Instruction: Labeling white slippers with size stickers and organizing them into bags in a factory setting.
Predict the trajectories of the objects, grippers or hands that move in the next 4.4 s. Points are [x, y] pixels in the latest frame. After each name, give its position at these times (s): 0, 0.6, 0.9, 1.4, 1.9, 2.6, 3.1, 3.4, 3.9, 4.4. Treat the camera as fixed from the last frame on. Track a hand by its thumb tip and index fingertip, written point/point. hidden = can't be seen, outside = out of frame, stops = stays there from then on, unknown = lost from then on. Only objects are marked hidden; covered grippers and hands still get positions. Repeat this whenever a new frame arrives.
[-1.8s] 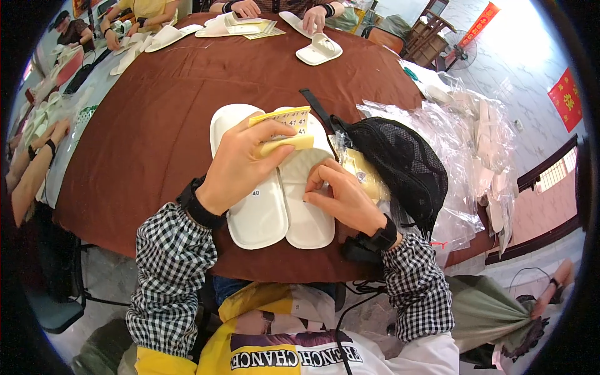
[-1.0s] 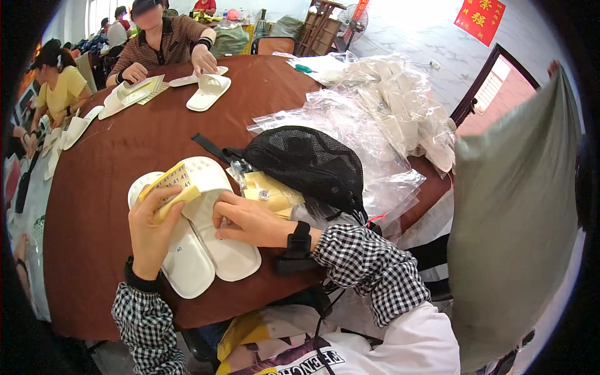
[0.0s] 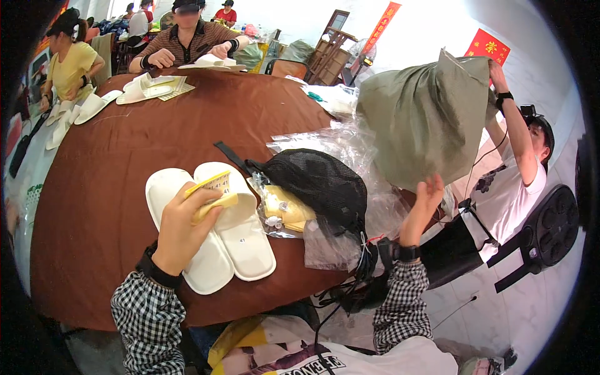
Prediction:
yellow size sticker sheet: [212, 192] [212, 193] [213, 193] [211, 194] [203, 198] [205, 206] [205, 206] [208, 210] [213, 207] [213, 211]
large green sack: [424, 122] [428, 111] [434, 96] [423, 104] [434, 112] [476, 94] [476, 94] [476, 94] hidden hidden
left hand: [219, 210]/[217, 196] [218, 214]/[217, 200] [219, 213]/[219, 199] [213, 214]/[215, 200] [201, 219]/[204, 205] [202, 220]/[208, 203] [202, 221]/[209, 206] [203, 221]/[209, 208] [210, 221]/[215, 213] [211, 228]/[215, 214]
right hand: [417, 184]/[423, 173] [442, 179]/[427, 171] [451, 145]/[445, 142] [438, 172]/[438, 176] [464, 162]/[475, 153] [394, 124]/[386, 112] [400, 133]/[394, 117] [389, 143]/[395, 142] [372, 143]/[371, 133] [366, 139]/[364, 130]

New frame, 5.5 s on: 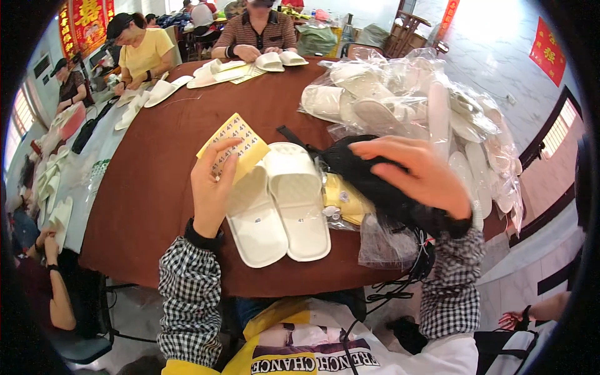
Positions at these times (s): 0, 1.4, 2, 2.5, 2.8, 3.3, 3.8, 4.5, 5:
yellow size sticker sheet: [234, 146] [283, 203] [254, 190] [254, 189] [254, 190] [254, 189] [382, 195] [420, 191] [405, 156]
white slipper: [254, 216] [232, 200] [206, 197] [206, 199] [207, 198] [216, 198] [283, 207] stops
white slipper: [298, 202] [284, 193] [251, 185] [250, 186] [252, 187] [255, 187] [291, 183] stops
white slipper: hidden hidden [459, 92] [415, 100] [400, 110] stops
white slipper: hidden hidden [425, 48] [370, 81] [347, 87] stops
clear plastic bag: [394, 94] [408, 98] [439, 56] [423, 41] [470, 49] [439, 170] [434, 198] [435, 199] [413, 194]
left hand: [234, 157]/[239, 144] [275, 237]/[291, 195] [252, 218]/[260, 184] [253, 217]/[261, 183] [251, 216]/[258, 182] [248, 215]/[255, 180] [375, 202]/[389, 188] [408, 194]/[416, 190] [397, 170]/[403, 162]
right hand: [380, 170]/[364, 147] [415, 111]/[405, 95] [470, 12]/[475, 16] [473, 8]/[469, 2] [516, 43]/[517, 36] [467, 219]/[465, 199] [441, 243]/[446, 209] [450, 225]/[449, 199] [439, 226]/[420, 205]

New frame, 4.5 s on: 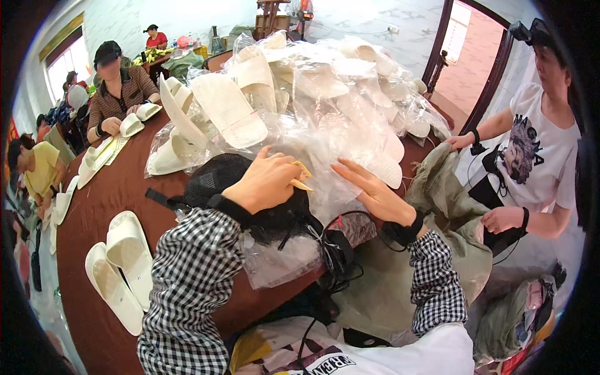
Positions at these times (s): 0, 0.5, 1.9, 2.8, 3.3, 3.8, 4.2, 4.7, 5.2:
yellow size sticker sheet: [301, 175] [230, 160] [153, 236] [82, 259] [71, 245] [109, 241] [95, 250] [93, 251] [116, 235]
white slipper: [113, 286] [113, 286] [102, 291] [65, 312] stops
white slipper: [132, 255] [132, 255] [134, 257] [75, 283] [71, 291] stops
white slipper: [229, 110] [229, 110] [229, 110] [212, 100] [81, 241] [153, 299] [139, 297] [134, 304] [147, 306]
white slipper: [180, 114] [180, 114] [180, 114] [180, 114] [128, 218] [155, 206] [155, 213] [167, 248] [184, 255]
clear plastic bag: [323, 173] [300, 181] [269, 171] hidden hidden hidden hidden hidden hidden
left hand: [287, 186]/[296, 176] [231, 179]/[230, 168] [174, 269]/[147, 233] [98, 285]/[82, 262] [66, 257]/[69, 241] [135, 272]/[100, 234] [130, 283]/[92, 243] [117, 285]/[95, 245] [130, 273]/[117, 226]
right hand: [355, 192]/[336, 166] [351, 196]/[310, 190] [202, 135]/[197, 113] [227, 99]/[238, 87] [136, 236]/[123, 221] [156, 185]/[151, 180] [159, 219]/[145, 196] [154, 240]/[160, 230] [172, 237]/[148, 221]

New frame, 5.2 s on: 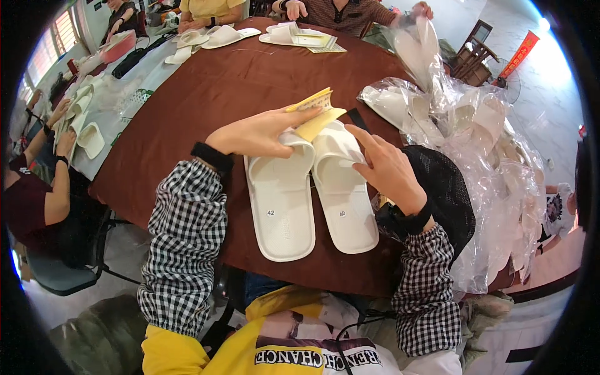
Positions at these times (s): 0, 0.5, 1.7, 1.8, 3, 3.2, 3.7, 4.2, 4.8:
yellow size sticker sheet: [314, 111] [324, 109] [321, 110] [321, 110] [320, 109] [326, 109] [352, 143] stops
white slipper: [281, 195] [288, 190] [284, 190] [283, 190] [285, 190] [299, 174] stops
small size 40 sticker: [342, 214] [342, 214] [343, 206] [352, 204] [389, 199] hidden hidden hidden hidden
left hand: [288, 151]/[321, 106] [308, 146]/[330, 105] [313, 144]/[325, 108] [312, 144]/[325, 108] [317, 142]/[326, 108] [323, 131]/[334, 109] [339, 167]/[354, 147] [341, 171]/[361, 142] [339, 164]/[363, 128]
right hand: [361, 166]/[354, 133] [368, 165]/[356, 137] [348, 199]/[351, 195] [356, 198]/[358, 194] [390, 197]/[397, 194] [394, 175]/[400, 172] [365, 171]/[379, 150] [369, 169]/[379, 151] [370, 169]/[377, 149]

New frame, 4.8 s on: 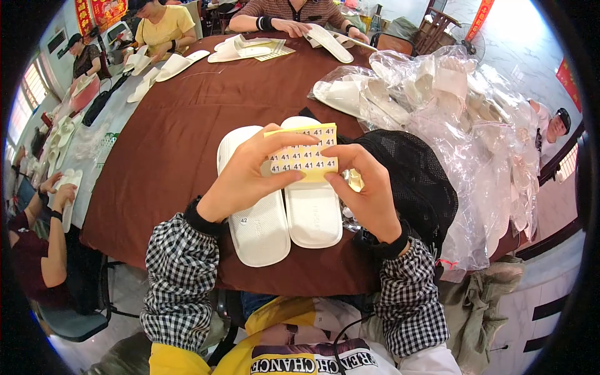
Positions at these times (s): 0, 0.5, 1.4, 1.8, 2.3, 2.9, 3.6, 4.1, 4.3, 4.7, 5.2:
yellow size sticker sheet: [304, 152] [312, 152] [312, 166] [315, 162] [314, 164] [312, 167] [280, 122] [285, 127] stops
small size 41 sticker: hidden hidden hidden hidden hidden [318, 169] [319, 186] [317, 189] stops
left hand: [297, 179]/[312, 139] [298, 180]/[314, 139] [301, 178]/[317, 158] [301, 173]/[311, 155] [299, 169]/[309, 162] [298, 176]/[307, 164] [264, 134]/[271, 119] [268, 139]/[275, 123] stops
right hand: [330, 177]/[331, 156] [334, 174]/[331, 153] [334, 169]/[334, 155] [338, 167]/[339, 158] [335, 170]/[336, 161] [327, 174]/[330, 168] [325, 187]/[327, 183] [321, 189]/[325, 185] [319, 193]/[322, 190] [328, 191]/[323, 189] [330, 195]/[323, 192]

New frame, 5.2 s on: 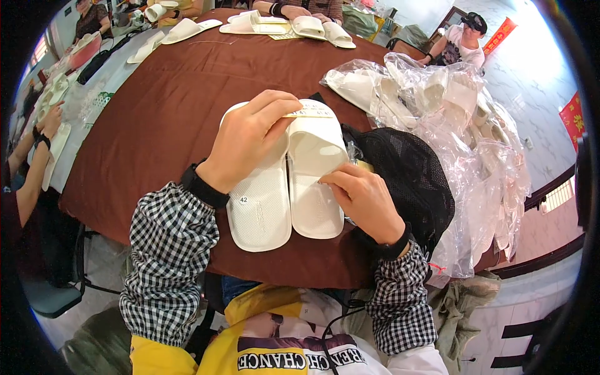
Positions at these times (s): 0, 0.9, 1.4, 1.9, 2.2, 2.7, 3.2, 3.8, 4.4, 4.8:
yellow size sticker sheet: [306, 112] [308, 113] [308, 114] [305, 115] [306, 114] [310, 116] [311, 123] [309, 117] [322, 135] [308, 149]
left hand: [285, 120]/[297, 104] [288, 121]/[298, 108] [290, 123]/[298, 110] [289, 123]/[298, 109] [289, 122]/[297, 110] [290, 127]/[300, 114] [293, 133]/[302, 124] [288, 130]/[301, 113] [296, 142]/[309, 127] [301, 155]/[303, 146]
right hand: [335, 186]/[328, 181] [333, 197]/[327, 189] [338, 196]/[325, 187] [337, 196]/[327, 182] [338, 200]/[327, 187] [340, 199]/[327, 187] [342, 199]/[328, 187] [338, 196]/[332, 190] [349, 157]/[350, 132] [326, 159]/[324, 147]

